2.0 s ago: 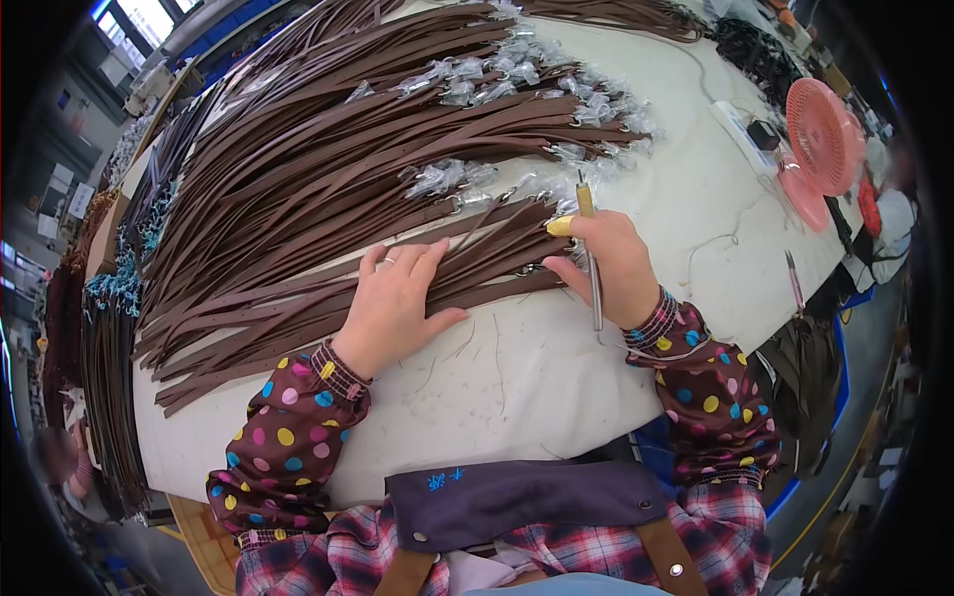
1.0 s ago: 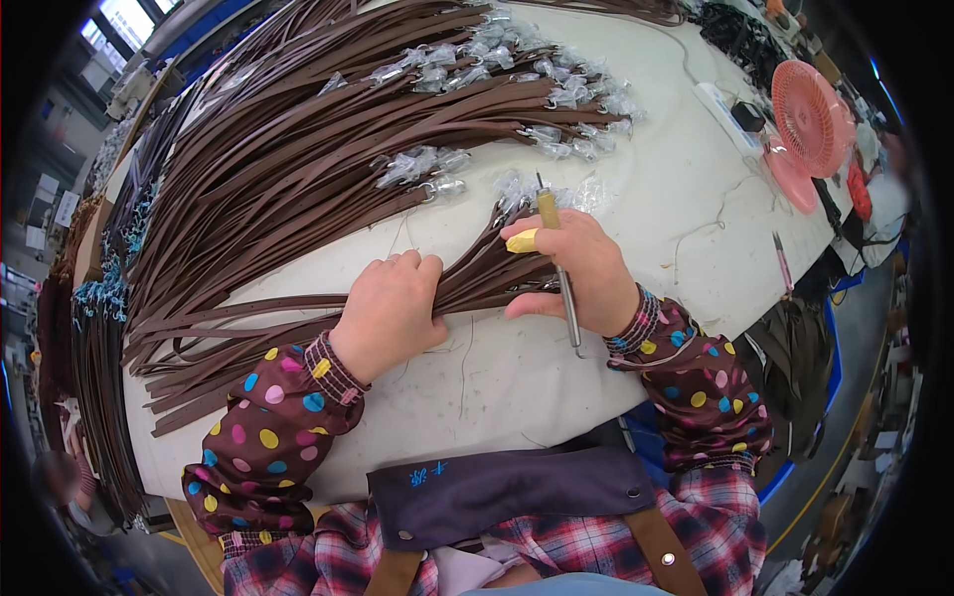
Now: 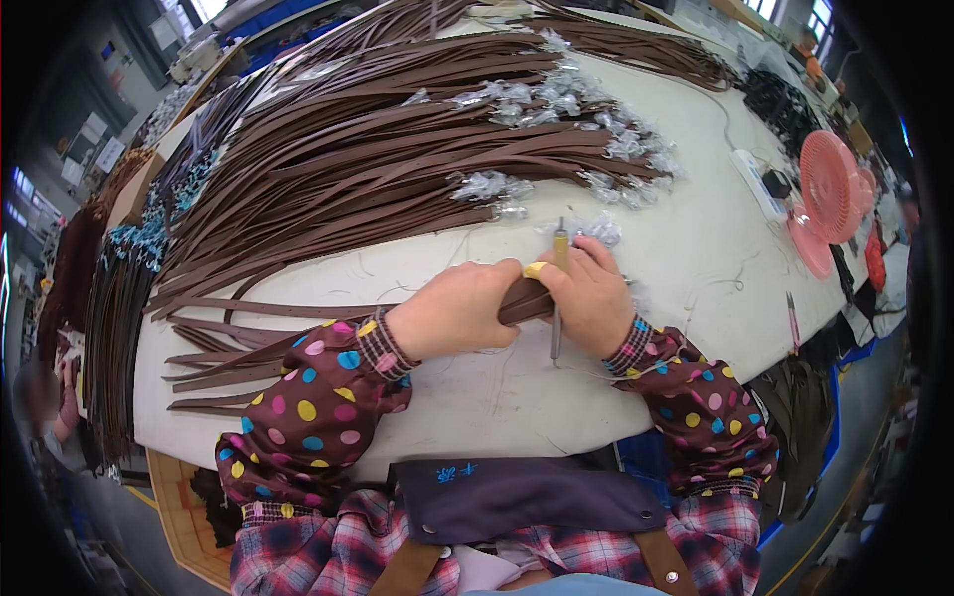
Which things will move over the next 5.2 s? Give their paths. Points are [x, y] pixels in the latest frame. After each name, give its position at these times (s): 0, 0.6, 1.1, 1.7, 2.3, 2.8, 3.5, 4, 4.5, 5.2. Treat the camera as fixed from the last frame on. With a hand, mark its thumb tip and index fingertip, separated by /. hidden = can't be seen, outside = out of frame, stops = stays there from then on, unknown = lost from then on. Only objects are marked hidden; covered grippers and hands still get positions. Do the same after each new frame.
corded metal heat pen with tan grip: [559, 292] [686, 214] [705, 184] [732, 220] [775, 211] [727, 172] [697, 152] [687, 141] [599, 26] [689, 217]
bundle of brown straps with wrapped clasps: [410, 320] [373, 251] [366, 286] [431, 258] [421, 225] [471, 232] [461, 139] [441, 147] [431, 43] [401, 59]
left hand: [511, 324]/[504, 291] [211, 311]/[206, 283] [125, 313]/[134, 285] [538, 275]/[538, 200] [305, 276]/[308, 242] [521, 340]/[493, 202] [254, 248]/[258, 212] [236, 244]/[224, 220] [286, 63]/[282, 51] [260, 112]/[258, 88]
right hand: [545, 295]/[537, 267] [661, 210]/[666, 177] [672, 185]/[675, 143] [697, 198]/[707, 165] [742, 193]/[754, 155] [671, 164]/[697, 112] [646, 157]/[678, 114] [649, 156]/[665, 114] [574, 34]/outside [656, 208]/[670, 170]

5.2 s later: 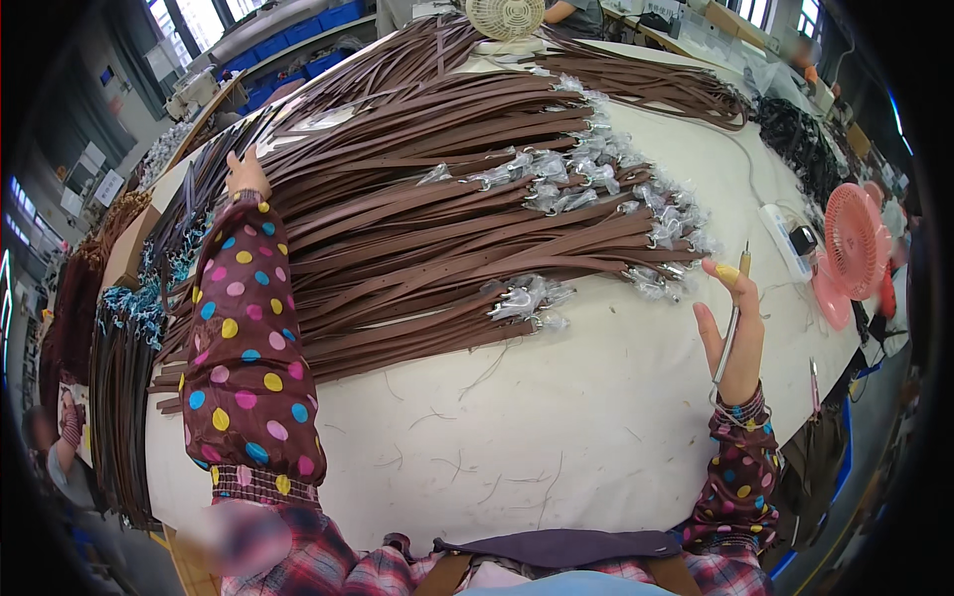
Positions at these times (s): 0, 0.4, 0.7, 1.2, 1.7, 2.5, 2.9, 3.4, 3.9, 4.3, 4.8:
corded metal heat pen with tan grip: [733, 320] [749, 311] [757, 312] [756, 308] [743, 303] [656, 380] [613, 393] [615, 373] [617, 377] [620, 372] [637, 365]
bundle of brown straps with wrapped clasps: [365, 346] [365, 346] [365, 346] [365, 346] [365, 346] [373, 388] [385, 401] [391, 390] [395, 387] [392, 389] [386, 389]
left hand: [254, 174]/[250, 147] [491, 380]/[509, 335] [664, 522]/[694, 478] [368, 408]/[346, 373] [234, 541]/[207, 529] [486, 394]/[481, 350] [498, 400]/[503, 356] [386, 348]/[395, 323] [437, 322]/[450, 256] [404, 288]/[434, 246] [318, 300]/[340, 263]
right hand: [699, 307]/[718, 269] [722, 284]/[742, 255] [735, 282]/[751, 259] [736, 278]/[752, 252] [727, 276]/[735, 256] [631, 370]/[633, 361] [585, 400]/[584, 376] [588, 381]/[590, 355] [594, 375]/[597, 356] [599, 370]/[602, 353] [615, 358]/[619, 340]

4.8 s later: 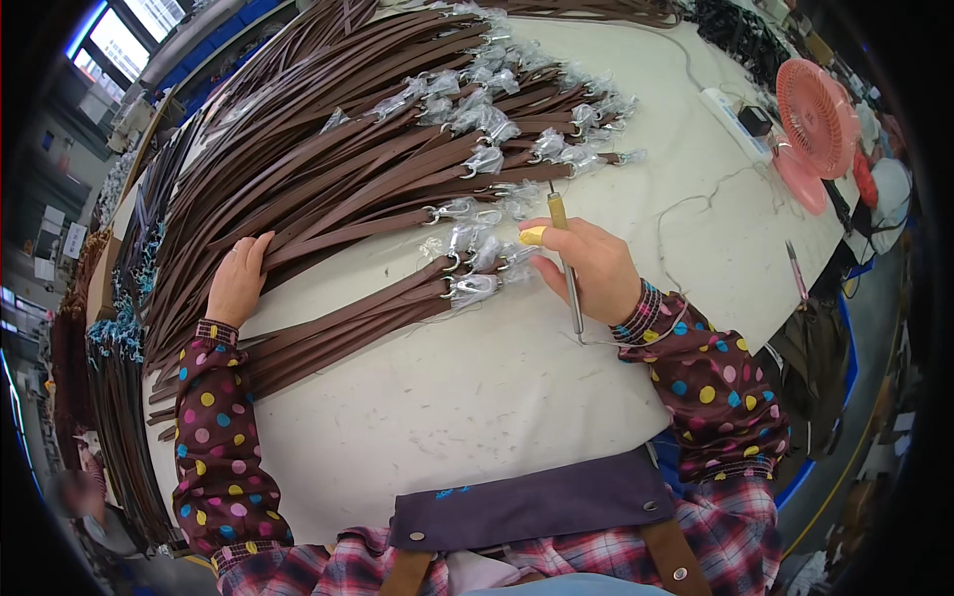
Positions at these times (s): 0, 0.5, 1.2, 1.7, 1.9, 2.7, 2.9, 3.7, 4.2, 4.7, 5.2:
corded metal heat pen with tan grip: [566, 261] [586, 224] [570, 228] [523, 221] [515, 239] [470, 226] [548, 282] [533, 269] [476, 296] [475, 301] [480, 306]
bundle of brown straps with wrapped clasps: [334, 335] [334, 335] [326, 345] [330, 352] [326, 347] [324, 335] [319, 339] [327, 351] [308, 347] [312, 367] [308, 374]
left hand: [260, 271]/[268, 230] [270, 304]/[270, 238] [342, 314]/[362, 261] [350, 330]/[363, 278] [376, 338]/[377, 267] [447, 271]/[408, 216] [389, 343]/[374, 237] [433, 343]/[409, 266] [451, 320]/[413, 264] [295, 402]/[276, 357] [230, 369]/[226, 342]
right hand: [542, 258]/[535, 234] [557, 216]/[558, 188] [545, 222]/[540, 194] [495, 230]/[492, 190] [488, 253]/[481, 214] [433, 246]/[428, 206] [499, 320]/[495, 265] [483, 287]/[498, 237] [442, 320]/[437, 272] [447, 313]/[449, 283] [451, 314]/[451, 284]

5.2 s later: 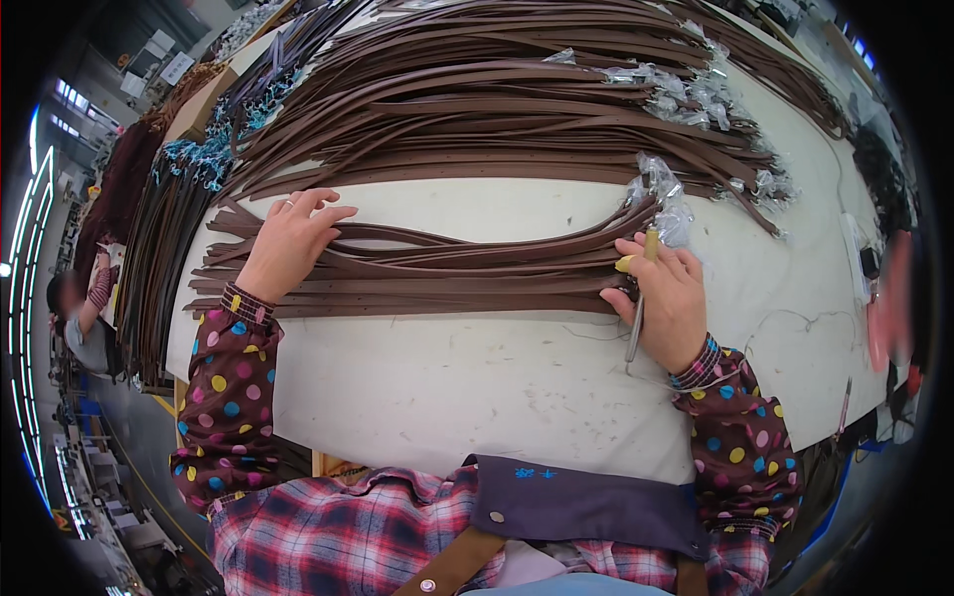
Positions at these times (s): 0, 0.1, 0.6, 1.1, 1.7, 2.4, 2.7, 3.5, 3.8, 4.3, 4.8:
corded metal heat pen with tan grip: [641, 295] [642, 296] [625, 285] [632, 288] [726, 267] [645, 311] [625, 311] [627, 307] [628, 307] [677, 302] [677, 276]
bundle of brown straps with wrapped clasps: [432, 277] [440, 274] [449, 288] [489, 267] [522, 280] [438, 283] [403, 281] [401, 276] [412, 273] [467, 266] [471, 270]
left hand: [337, 234]/[348, 206] [378, 266]/[386, 221] [419, 316]/[451, 279] [501, 230]/[507, 211] outside [464, 329]/[471, 238] [463, 321]/[475, 241] [298, 249]/[308, 238] [267, 217]/[284, 203] [266, 243]/[277, 212] [511, 335]/[528, 218]
right hand: [608, 288]/[627, 262] [608, 291]/[628, 262] [593, 289]/[608, 258] [599, 288]/[617, 258] [686, 243]/[717, 223] [600, 324]/[618, 282] [584, 331]/[600, 283] [592, 318]/[607, 278] [594, 318]/[608, 278] [635, 302]/[657, 271] [644, 266]/[667, 234]

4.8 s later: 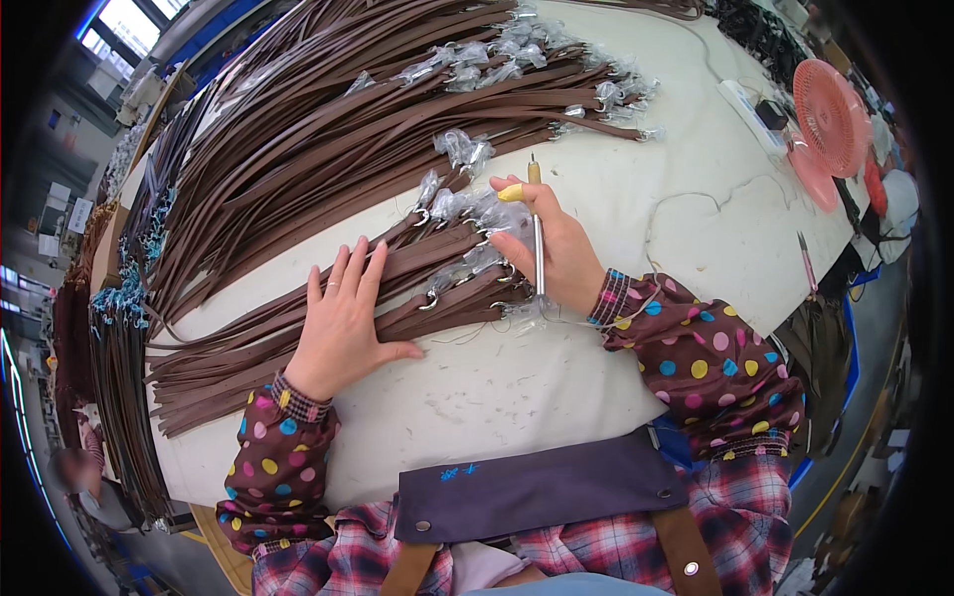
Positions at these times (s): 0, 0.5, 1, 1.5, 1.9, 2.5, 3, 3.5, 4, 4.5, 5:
corded metal heat pen with tan grip: [537, 231] [500, 202] [471, 206] [466, 169] [488, 183] [483, 234] [510, 206] [513, 210] [519, 218] [521, 320] [540, 307]
bundle of brown straps with wrapped clasps: [340, 316] [313, 329] [313, 329] [313, 331] [311, 310] [303, 295] [307, 296] [306, 296] [295, 290] [305, 281] [305, 281]
left hand: [413, 355]/[376, 245] [437, 346]/[406, 236] [449, 332]/[418, 230] [444, 334]/[416, 230] [454, 298]/[417, 193] [437, 278]/[395, 174] [403, 247]/[398, 237] [448, 288]/[418, 207] [415, 300]/[404, 277] [450, 338]/[430, 328] [364, 360]/[358, 344]
right hand: [497, 238]/[508, 196] [458, 208]/[469, 169] [438, 214]/[442, 182] [439, 174]/[437, 151] [452, 186]/[457, 165] [444, 254]/[439, 214] [466, 214]/[471, 177] [464, 221]/[472, 183] [479, 224]/[478, 191] [498, 324]/[487, 310] [517, 312]/[508, 302]

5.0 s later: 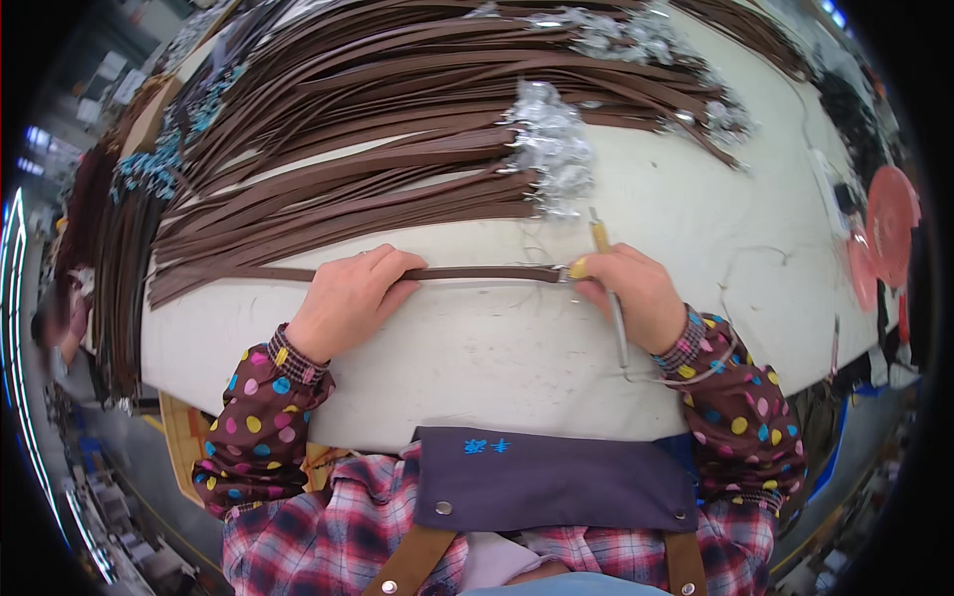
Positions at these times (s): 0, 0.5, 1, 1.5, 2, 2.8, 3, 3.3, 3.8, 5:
corded metal heat pen with tan grip: [611, 291] [628, 295] [612, 287] [611, 282] [640, 270] [625, 230] [627, 234] [630, 239] [627, 240] hidden
single brown strap with metal clasp: [373, 274] [355, 293] [393, 282] [387, 294] [393, 277] stops
left hand: [411, 285]/[411, 266] [225, 318]/[218, 303] [285, 262]/[284, 234] [514, 285]/[510, 272] [521, 292]/[524, 261] [526, 265]/[517, 261] stops
right hand: [585, 288]/[583, 274] [599, 284]/[599, 276] [581, 286]/[584, 266] [577, 289]/[578, 262] [591, 252]/[590, 220] [553, 248]/[574, 243] [555, 255]/[576, 246] stops

